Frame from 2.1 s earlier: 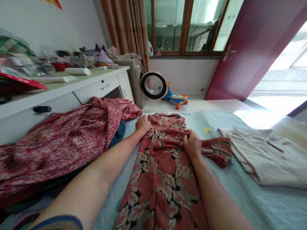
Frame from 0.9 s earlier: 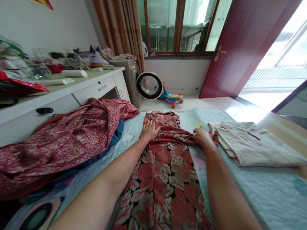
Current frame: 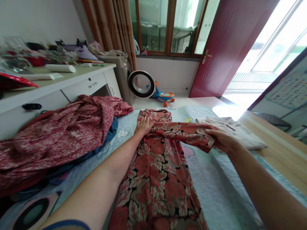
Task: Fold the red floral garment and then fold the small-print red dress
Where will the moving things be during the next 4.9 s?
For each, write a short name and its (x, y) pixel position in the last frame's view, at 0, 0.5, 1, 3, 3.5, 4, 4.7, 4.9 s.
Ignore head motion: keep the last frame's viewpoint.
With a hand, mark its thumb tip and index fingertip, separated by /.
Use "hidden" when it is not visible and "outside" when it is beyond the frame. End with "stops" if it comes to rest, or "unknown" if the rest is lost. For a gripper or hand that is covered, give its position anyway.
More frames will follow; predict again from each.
left hand: (153, 122)/(148, 117) (154, 123)/(149, 118) (153, 122)/(148, 116) (151, 136)/(150, 139) (146, 122)/(149, 118) (151, 123)/(149, 118) (141, 139)/(145, 136) (141, 139)/(145, 135)

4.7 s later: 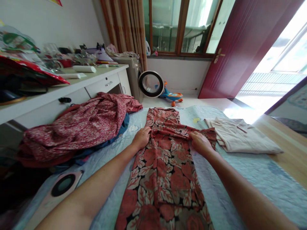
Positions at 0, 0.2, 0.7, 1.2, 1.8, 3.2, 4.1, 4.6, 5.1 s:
left hand: (150, 134)/(153, 132) (150, 134)/(153, 131) (153, 136)/(153, 130) (152, 130)/(153, 128) (153, 133)/(152, 125) (151, 144)/(153, 138) (150, 142)/(150, 145) (156, 150)/(159, 147) (161, 158)/(163, 156)
right hand: (194, 140)/(190, 141) (184, 138)/(183, 136) (164, 128)/(162, 129) (171, 125)/(168, 126) (174, 130)/(171, 127) (158, 150)/(158, 150) (156, 153)/(155, 151) (153, 187)/(152, 176) (191, 178)/(191, 173)

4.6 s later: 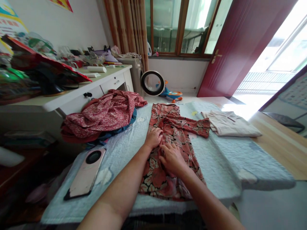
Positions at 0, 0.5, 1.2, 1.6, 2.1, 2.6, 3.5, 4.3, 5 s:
red floral garment: (169, 141) (172, 142) (172, 141) (177, 144) (173, 143) (171, 143) stops
left hand: (161, 135)/(163, 133) (166, 139)/(167, 139) (175, 169)/(174, 150) (168, 143)/(172, 138) (174, 175)/(180, 172) (166, 186)/(166, 182) (151, 164)/(150, 166) (160, 194)/(159, 180) (159, 193)/(160, 180)
right hand: (160, 157)/(159, 151) (189, 152)/(189, 150) (174, 147)/(170, 142) (177, 131)/(174, 129) (194, 154)/(191, 156) (171, 169)/(167, 167) (167, 169)/(164, 167) (161, 185)/(160, 186) (160, 187)/(159, 187)

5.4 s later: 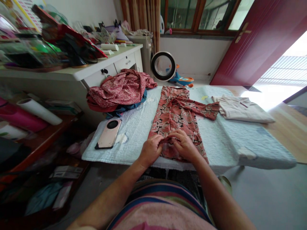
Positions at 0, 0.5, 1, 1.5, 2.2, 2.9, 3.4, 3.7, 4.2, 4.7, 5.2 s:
left hand: (163, 143)/(166, 141) (164, 145)/(168, 144) (163, 142)/(166, 140) (167, 152)/(171, 148) (151, 142)/(151, 133) (158, 144)/(159, 137) (158, 144)/(159, 139) (166, 145)/(169, 137) (166, 146)/(169, 139) (160, 115)/(162, 116) (162, 106)/(163, 107)
right hand: (173, 140)/(167, 139) (173, 141)/(169, 138) (174, 134)/(171, 126) (174, 133)/(169, 131) (169, 143)/(166, 136) (170, 129)/(166, 128) (173, 109)/(175, 107) (170, 107)/(170, 107) (173, 102)/(173, 101) (166, 111)/(165, 108) (166, 111)/(165, 108)

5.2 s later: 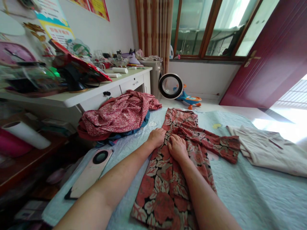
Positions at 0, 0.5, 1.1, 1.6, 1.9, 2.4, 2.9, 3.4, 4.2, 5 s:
red floral garment: (179, 156) (180, 154) (179, 154) (178, 156) (178, 156) (179, 155) (179, 157) (179, 157) (181, 161) (180, 162)
left hand: (164, 134)/(165, 135) (167, 124)/(168, 124) (167, 121)/(169, 120) (165, 125)/(167, 123) (166, 123)/(167, 123) (164, 123)/(164, 122) (162, 141)/(156, 142) (157, 159)/(152, 159) (145, 191)/(145, 176) (140, 202)/(149, 187)
right hand: (169, 143)/(168, 138) (169, 143)/(168, 137) (169, 142)/(168, 137) (169, 142)/(168, 137) (169, 142)/(168, 137) (169, 142)/(168, 137) (169, 142)/(169, 136) (169, 143)/(168, 142) (165, 168)/(163, 160) (161, 184)/(160, 175)

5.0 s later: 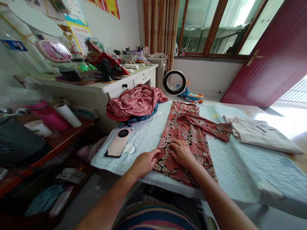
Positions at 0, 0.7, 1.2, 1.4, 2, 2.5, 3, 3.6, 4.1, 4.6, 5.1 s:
left hand: (156, 160)/(162, 152) (166, 157)/(171, 156) (176, 165)/(180, 163) (176, 170)/(180, 169) (182, 154)/(185, 151) (192, 157)/(195, 155) (193, 146)/(193, 144) (193, 143)/(193, 140) (177, 129)/(177, 125) (174, 120)/(173, 122) (181, 117)/(179, 112)
right hand: (170, 151)/(169, 147) (174, 164)/(171, 155) (191, 166)/(186, 163) (191, 171)/(186, 170) (190, 157)/(184, 157) (200, 146)/(193, 144) (202, 156)/(196, 154) (206, 147)/(204, 150) (185, 123)/(181, 123) (182, 115)/(182, 115) (185, 107)/(184, 106)

